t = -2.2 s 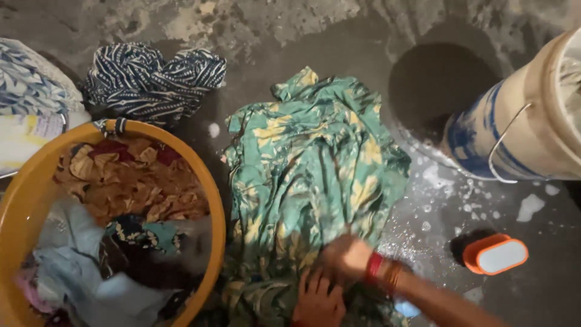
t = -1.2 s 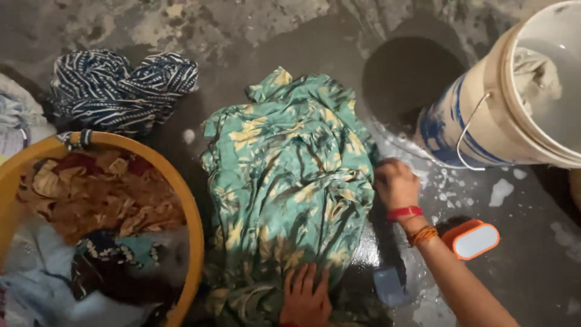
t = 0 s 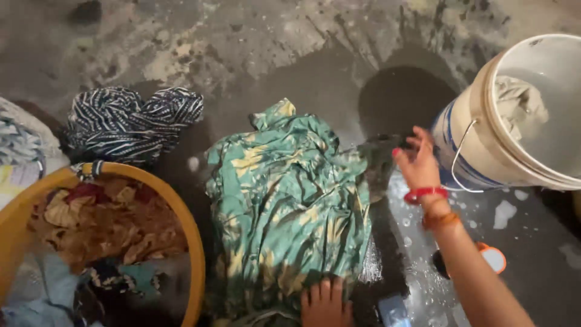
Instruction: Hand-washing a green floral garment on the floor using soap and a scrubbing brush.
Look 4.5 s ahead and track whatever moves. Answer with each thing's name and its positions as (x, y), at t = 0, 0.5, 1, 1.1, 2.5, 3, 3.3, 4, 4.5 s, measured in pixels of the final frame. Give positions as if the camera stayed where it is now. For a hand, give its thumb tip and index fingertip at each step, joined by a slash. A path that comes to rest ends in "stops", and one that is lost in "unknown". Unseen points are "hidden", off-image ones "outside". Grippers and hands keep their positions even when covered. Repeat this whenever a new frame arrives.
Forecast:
green floral garment: (289, 213) (289, 213) (287, 210) (284, 210) (298, 213) (300, 205) (300, 208) (290, 219) (304, 220)
orange and white scrubbing brush: (488, 260) (488, 260) (488, 260) (488, 260) (378, 250) (386, 234) (365, 275) (399, 195) (373, 186)
left hand: (348, 295)/(336, 276) (330, 298)/(332, 281) (317, 288)/(328, 272) (320, 296)/(331, 281) (339, 320)/(346, 294) (342, 316)/(341, 302) (339, 311)/(338, 304) (298, 321)/(299, 311) (343, 293)/(349, 274)
right hand: (400, 147)/(412, 133) (375, 318)/(369, 295) outside (348, 296)/(352, 282) (385, 262)/(371, 244) (390, 248)/(369, 230) (384, 276)/(362, 256) (387, 207)/(392, 170) (367, 207)/(371, 162)

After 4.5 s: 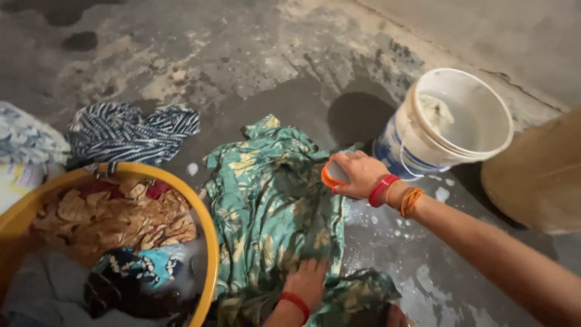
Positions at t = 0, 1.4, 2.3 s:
orange and white scrubbing brush: (338, 175) (327, 201) (324, 193)
left hand: (319, 281)/(323, 264) (302, 307)/(302, 296) (303, 299)/(302, 291)
right hand: (335, 194)/(334, 161) (329, 210)/(322, 196) (318, 203)/(312, 194)

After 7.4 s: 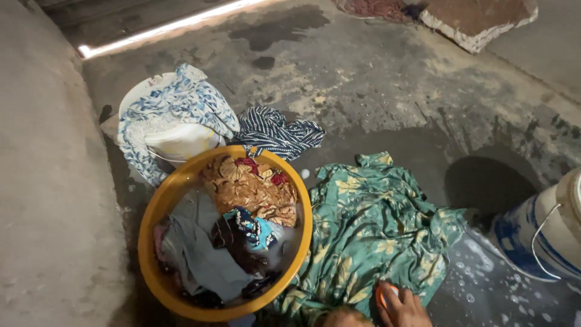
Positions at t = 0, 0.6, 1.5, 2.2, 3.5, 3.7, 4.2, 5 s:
green floral garment: (374, 241) (374, 241) (361, 241) (356, 249) (358, 246) (370, 257) (368, 244) (360, 250)
orange and white scrubbing brush: (387, 298) (388, 301) (400, 264) (391, 276) (430, 248) outside (380, 301) (398, 284)
left hand: outside (280, 234)/(281, 240) outside outside outside outside outside/(365, 326) outside
right hand: (381, 309)/(380, 282) (380, 309)/(382, 282) (408, 276)/(391, 259) (397, 290)/(383, 274) (419, 263)/(411, 246) (403, 297)/(388, 280) (392, 310)/(371, 297) (412, 294)/(395, 275)

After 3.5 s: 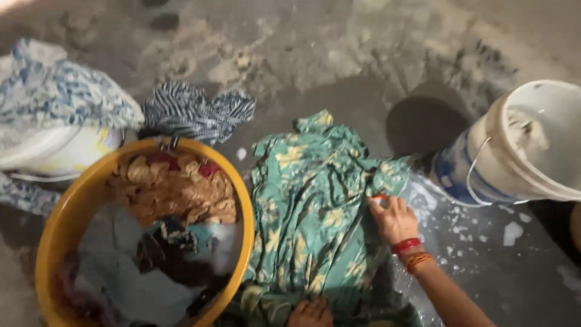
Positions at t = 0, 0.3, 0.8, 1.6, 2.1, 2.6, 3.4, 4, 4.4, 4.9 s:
green floral garment: (313, 218) (327, 221) (323, 215) (316, 221) (316, 226) (312, 222) (318, 222) (309, 233) (318, 232) (320, 230)
orange and white scrubbing brush: (381, 206) (343, 295) (341, 270) (356, 248) (354, 273) (372, 229) (374, 231) (352, 245) (370, 225) (367, 220)
left hand: (327, 316)/(323, 307) (326, 314)/(322, 312) (333, 300)/(331, 289) outside/(352, 317) outside/(349, 320) (351, 326)/(347, 302) outside/(338, 308) (328, 326)/(331, 314) outside/(338, 316) outside/(340, 317)
right hand: (373, 223)/(364, 209) (362, 259)/(346, 246) (354, 275)/(332, 269) (370, 253)/(353, 240) (365, 277)/(349, 269) (364, 226)/(379, 198) (370, 264)/(359, 235) (363, 253)/(346, 232) (361, 245)/(358, 213) (365, 242)/(358, 214)

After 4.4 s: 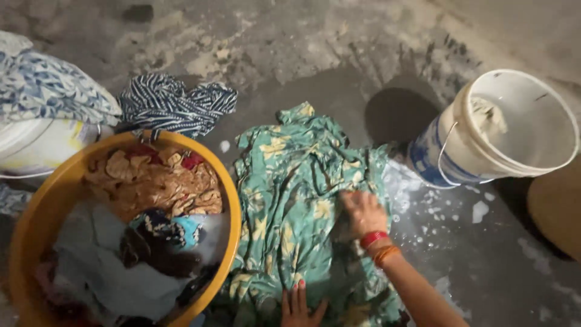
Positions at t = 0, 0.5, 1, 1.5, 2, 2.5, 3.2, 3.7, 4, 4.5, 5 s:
green floral garment: (304, 213) (305, 212) (306, 209) (304, 212) (314, 199) (303, 202) (314, 201) (316, 201) (314, 207) (308, 207) (310, 208)
orange and white scrubbing brush: (354, 203) (351, 199) (375, 208) (368, 203) (334, 245) (348, 235) (325, 265) (325, 267) (376, 192) (386, 198) (378, 210)
left hand: (314, 302)/(324, 291) (319, 306)/(326, 292) (321, 304)/(325, 287) (322, 301)/(324, 288) (218, 215)/(217, 217) (316, 266)/(312, 260) (318, 294)/(316, 282) (316, 297)/(317, 285) (318, 299)/(312, 293) (312, 297)/(308, 291) (311, 295)/(308, 291)
right hand: (346, 223)/(342, 193) (349, 220)/(342, 194) (373, 220)/(363, 196) (366, 210)/(356, 196) (327, 259)/(325, 237) (344, 249)/(344, 226) (330, 272)/(311, 268) (331, 260)/(328, 253) (372, 197)/(363, 183) (382, 206)/(371, 194) (371, 215)/(365, 205)

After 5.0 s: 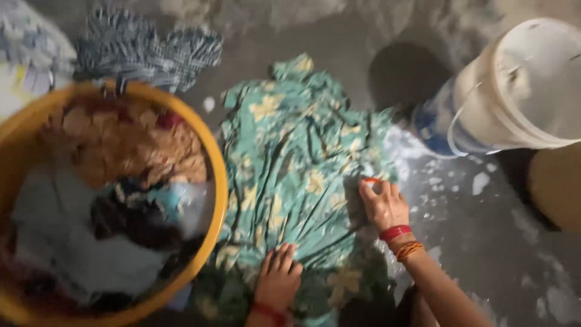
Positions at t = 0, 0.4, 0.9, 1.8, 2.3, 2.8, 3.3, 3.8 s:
orange and white scrubbing brush: (372, 189) (359, 211) (356, 220) (358, 212) stops
left hand: (298, 272)/(294, 268) (295, 263)/(290, 267) (292, 255)/(287, 259) (293, 267)/(289, 266) stops
right hand: (364, 194)/(360, 183) (349, 218)/(355, 200) (351, 219)/(358, 202) stops

